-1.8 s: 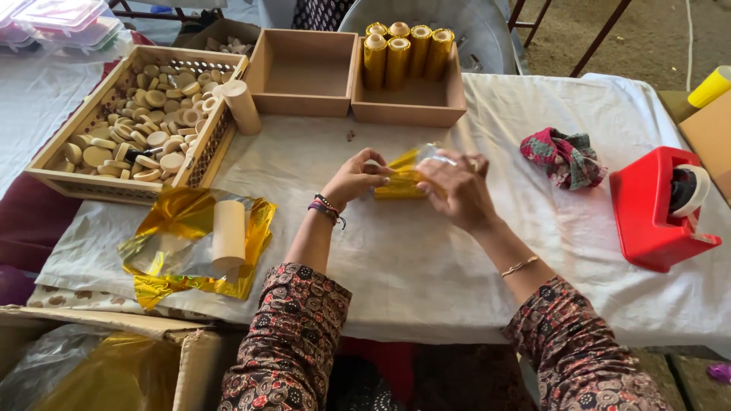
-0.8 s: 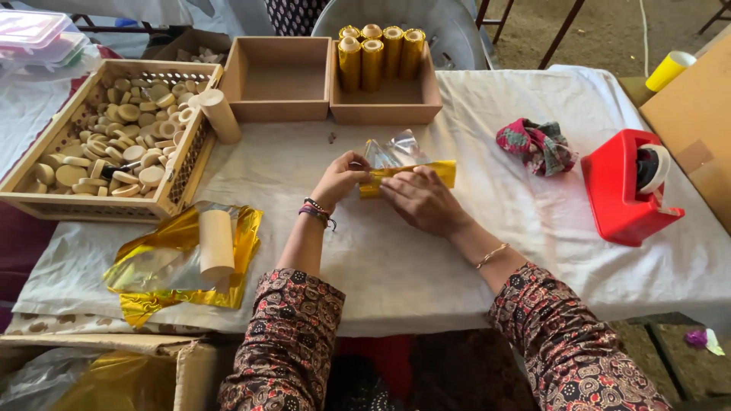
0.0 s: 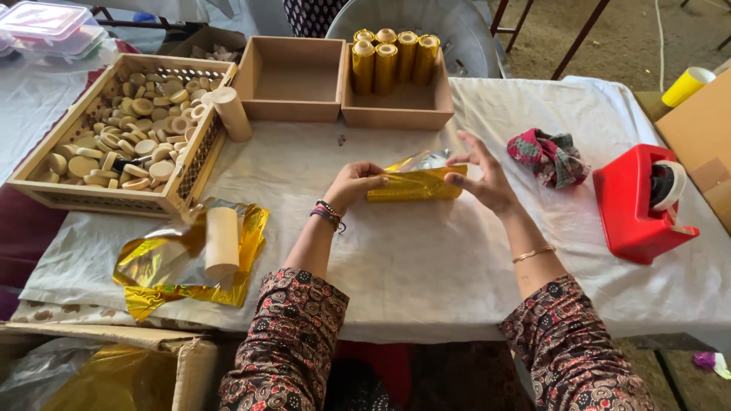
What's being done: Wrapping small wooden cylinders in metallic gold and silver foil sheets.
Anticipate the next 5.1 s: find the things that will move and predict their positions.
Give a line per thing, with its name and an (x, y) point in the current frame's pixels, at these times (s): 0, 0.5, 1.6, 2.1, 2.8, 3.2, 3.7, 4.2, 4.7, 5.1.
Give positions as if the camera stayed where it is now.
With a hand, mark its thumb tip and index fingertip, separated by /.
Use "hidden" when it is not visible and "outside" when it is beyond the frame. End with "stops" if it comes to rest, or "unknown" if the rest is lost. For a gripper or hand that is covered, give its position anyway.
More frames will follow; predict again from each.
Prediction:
gold foil-wrapped cylinder: (416, 184) (414, 182) (407, 178) (407, 175) (409, 175) (414, 181) (405, 183) (418, 180) (402, 183) (399, 186)
piece of clear tape: hidden hidden (651, 202) (658, 198) (657, 236) hidden hidden hidden hidden hidden
right hand: (445, 176)/(457, 133) (448, 175)/(461, 133) (660, 204)/(662, 205) (663, 206)/(665, 204) (654, 238)/(662, 232) (414, 228)/(414, 223) (411, 167)/(408, 144) (456, 177)/(468, 127) (407, 179)/(404, 173) (404, 176)/(408, 149)

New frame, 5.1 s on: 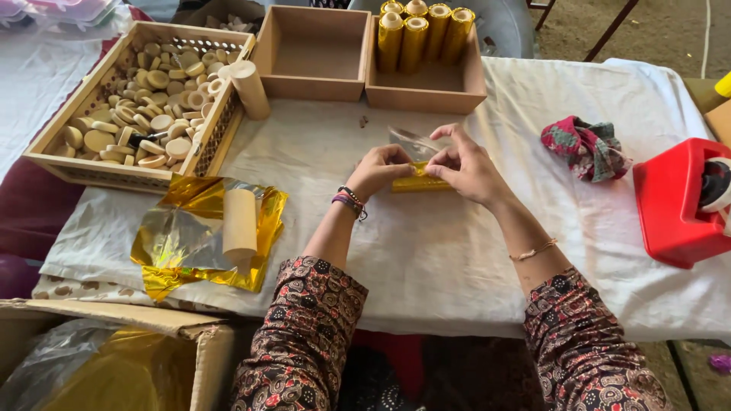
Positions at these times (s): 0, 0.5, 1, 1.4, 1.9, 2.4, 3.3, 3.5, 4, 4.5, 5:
gold foil-wrapped cylinder: (423, 178) (422, 177) (423, 177) (431, 178) (424, 175) (427, 175) (429, 157) (428, 155) (428, 148) (421, 148) (423, 162)
left hand: (412, 170)/(407, 167) (412, 171)/(408, 166) (411, 172)/(407, 168) (410, 171)/(407, 167) (412, 171)/(407, 165) (412, 171)/(409, 167) (403, 159)/(396, 128) (403, 178)/(399, 145) (385, 158)/(375, 127) (392, 169)/(398, 142) (397, 176)/(389, 141)
right hand: (429, 168)/(435, 139) (426, 162)/(427, 130) (426, 162)/(420, 131) (424, 161)/(422, 132) (444, 171)/(427, 171) (440, 164)/(421, 161) (417, 147)/(411, 144) (417, 143)/(412, 137) (416, 148)/(404, 138) (411, 156)/(406, 139) (403, 158)/(408, 148)

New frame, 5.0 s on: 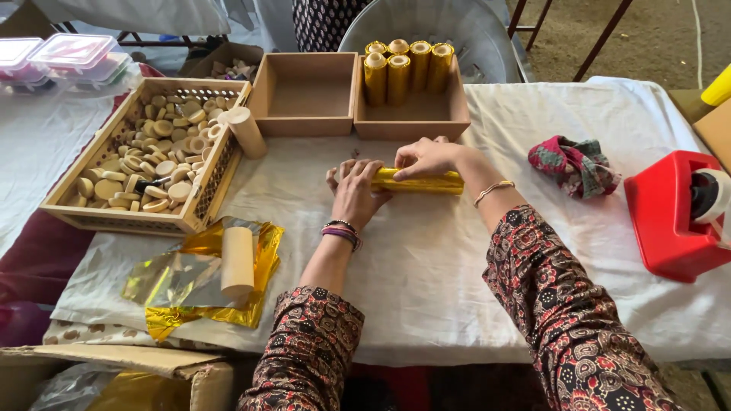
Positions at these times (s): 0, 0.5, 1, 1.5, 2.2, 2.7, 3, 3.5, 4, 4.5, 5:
gold foil-wrapped cylinder: (416, 182) (413, 133) (458, 157) (451, 156) (445, 204) (439, 207) (435, 186) (442, 179) (447, 195) stops
left hand: (391, 196)/(381, 164) (398, 168)/(393, 171) (447, 191)/(430, 172) (446, 195)/(439, 181) (411, 175)/(406, 167) (413, 191)/(403, 183) (399, 157)/(386, 152) (443, 191)/(428, 160) (441, 189)/(434, 170) (441, 192)/(420, 150) (429, 183)/(418, 151)
right hand: (397, 179)/(401, 170) (459, 140)/(457, 129) (441, 189)/(441, 168) (456, 181)/(446, 167) (454, 213)/(446, 208) (453, 215)/(443, 214) (447, 202)/(439, 200) (453, 186)/(440, 189) (447, 192)/(436, 191) (449, 192)/(436, 189) (445, 197)/(436, 190)

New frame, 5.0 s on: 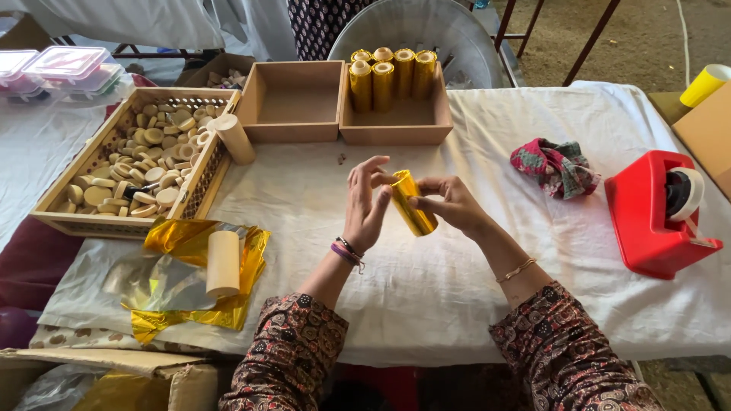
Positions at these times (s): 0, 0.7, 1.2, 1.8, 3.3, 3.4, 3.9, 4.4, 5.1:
gold foil-wrapped cylinder: (413, 204) (403, 202) (388, 199) (385, 203) (385, 201) (384, 200) (389, 189) (398, 88) (399, 90)
small round wooden cap: hidden hidden hidden hidden (387, 181) (387, 182) (390, 173) (408, 72) (401, 74)
left hand: (392, 188)/(382, 157) (391, 196)/(396, 188) (222, 125)/(208, 118) (170, 187)/(134, 190) (385, 204)/(389, 185) (384, 209)/(388, 184) (354, 186)/(343, 153) (364, 200)/(368, 169) (367, 210)/(372, 173)
right hand: (412, 202)/(406, 195) (399, 221)/(401, 186) (391, 209)/(390, 187) (385, 216)/(385, 195) (382, 211)/(381, 189) (382, 211)/(380, 188) (390, 202)/(390, 177) (392, 95)/(413, 88) (396, 103)/(414, 87)

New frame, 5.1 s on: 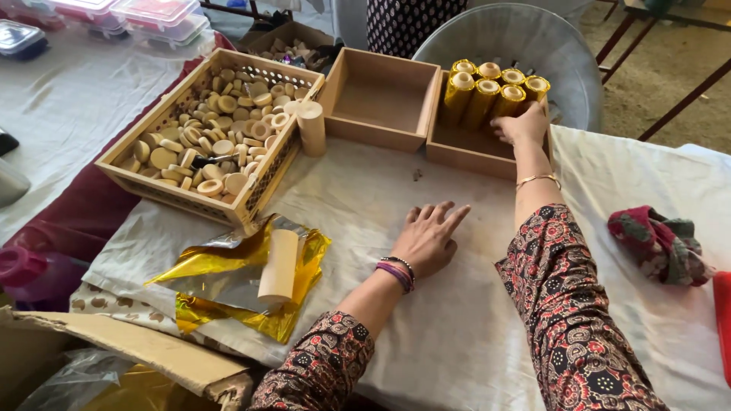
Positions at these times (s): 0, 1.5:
gold foil-wrapped cylinder: (505, 110) (527, 118)
small round wooden cap: (514, 92) (537, 97)
left hand: (451, 244)/(465, 205) (402, 149)/(389, 122)
right hand: (493, 121)/(519, 108) (511, 275)/(515, 255)

